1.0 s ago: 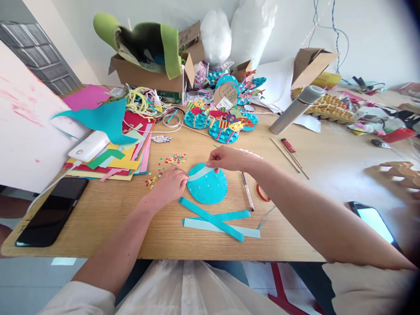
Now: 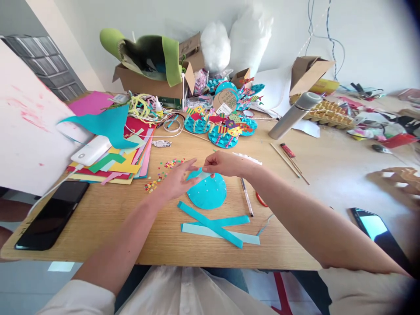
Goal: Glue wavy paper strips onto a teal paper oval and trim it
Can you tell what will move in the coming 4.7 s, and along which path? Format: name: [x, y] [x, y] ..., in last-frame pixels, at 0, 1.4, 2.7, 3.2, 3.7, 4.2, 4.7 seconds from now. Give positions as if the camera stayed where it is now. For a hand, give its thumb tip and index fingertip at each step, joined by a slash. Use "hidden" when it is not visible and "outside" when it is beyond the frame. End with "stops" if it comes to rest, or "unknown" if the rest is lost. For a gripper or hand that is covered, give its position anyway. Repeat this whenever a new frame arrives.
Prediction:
light blue paper strip: [199, 178] [213, 170] [212, 174] stops
left hand: [197, 178]/[197, 160] [204, 175]/[204, 161] [205, 176]/[207, 167] [205, 176]/[207, 167] stops
right hand: [203, 171]/[208, 175] [224, 176]/[226, 171] [223, 178]/[226, 177] [223, 177]/[227, 179] [223, 180]/[228, 181] stops

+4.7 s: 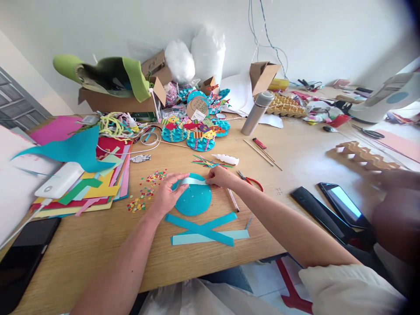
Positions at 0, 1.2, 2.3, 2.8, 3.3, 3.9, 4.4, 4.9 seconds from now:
light blue paper strip: [195, 181] [194, 181] [195, 179] [200, 180] stops
left hand: [188, 184]/[190, 176] [188, 184]/[190, 176] [197, 187]/[194, 168] [201, 184]/[207, 172] [198, 181]/[199, 182] [196, 179]/[201, 182] stops
right hand: [208, 183]/[210, 184] [211, 180]/[207, 180] [215, 184]/[207, 183] [217, 184]/[208, 181] [219, 186]/[206, 182] [217, 186]/[205, 182] stops

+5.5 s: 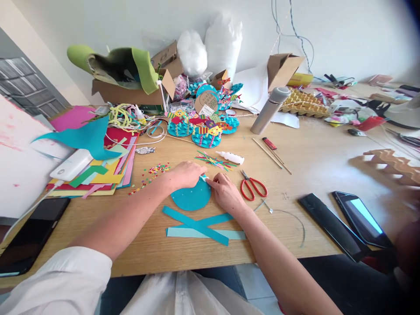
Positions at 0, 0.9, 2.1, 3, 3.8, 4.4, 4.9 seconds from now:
light blue paper strip: [203, 177] [188, 174] stops
left hand: [197, 176]/[202, 176] [164, 194]/[174, 188] stops

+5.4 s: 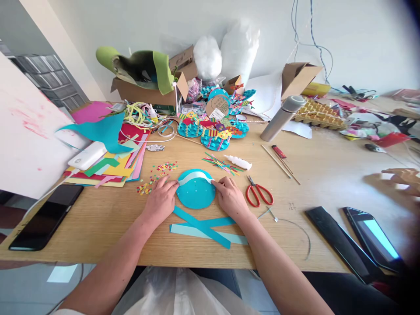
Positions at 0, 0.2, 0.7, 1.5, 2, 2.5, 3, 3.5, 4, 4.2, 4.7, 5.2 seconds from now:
left hand: [169, 194]/[181, 184] [169, 192]/[179, 183] [168, 191]/[180, 181] [170, 192]/[182, 182] [171, 190]/[182, 180] [178, 189]/[181, 177] stops
right hand: [220, 189]/[211, 181] [220, 189]/[211, 181] [219, 185]/[212, 174] [204, 192]/[197, 175] [197, 191]/[197, 177] [187, 192]/[196, 180] [187, 192]/[195, 181] [187, 191]/[194, 182] [187, 192]/[194, 182] [187, 191]/[195, 181] [188, 190]/[194, 181] [190, 188]/[194, 182]

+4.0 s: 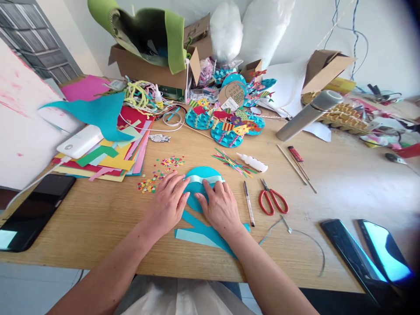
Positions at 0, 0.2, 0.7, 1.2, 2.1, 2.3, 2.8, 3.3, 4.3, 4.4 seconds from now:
left hand: [187, 193]/[192, 179] [187, 192]/[191, 180] [186, 191]/[191, 179] [188, 193]/[190, 186] [193, 197]/[194, 189] [195, 199]/[194, 189] [195, 198]/[192, 191] stops
right hand: [196, 194]/[203, 181] [196, 194]/[203, 181] [197, 192]/[203, 181] [199, 190]/[202, 182] [209, 194]/[205, 180] [210, 195]/[205, 181] [209, 195]/[204, 181] stops

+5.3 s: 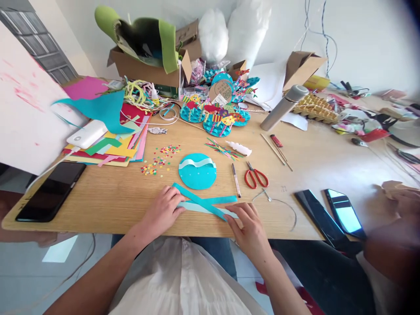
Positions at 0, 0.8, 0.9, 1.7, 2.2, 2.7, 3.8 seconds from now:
light blue paper strip: [205, 210] [204, 210] [204, 213] [188, 234] [199, 214] stops
left hand: [183, 207]/[186, 204] [179, 206]/[182, 213] [180, 209]/[183, 214] [167, 224]/[170, 220] [174, 207]/[177, 206] [189, 180]/[190, 175] [202, 175]/[203, 164]
right hand: [227, 215]/[223, 210] [225, 210]/[223, 214] [226, 207]/[224, 210] [220, 200]/[219, 204] [221, 203]/[217, 199] [224, 173]/[217, 167] [220, 170]/[213, 159]

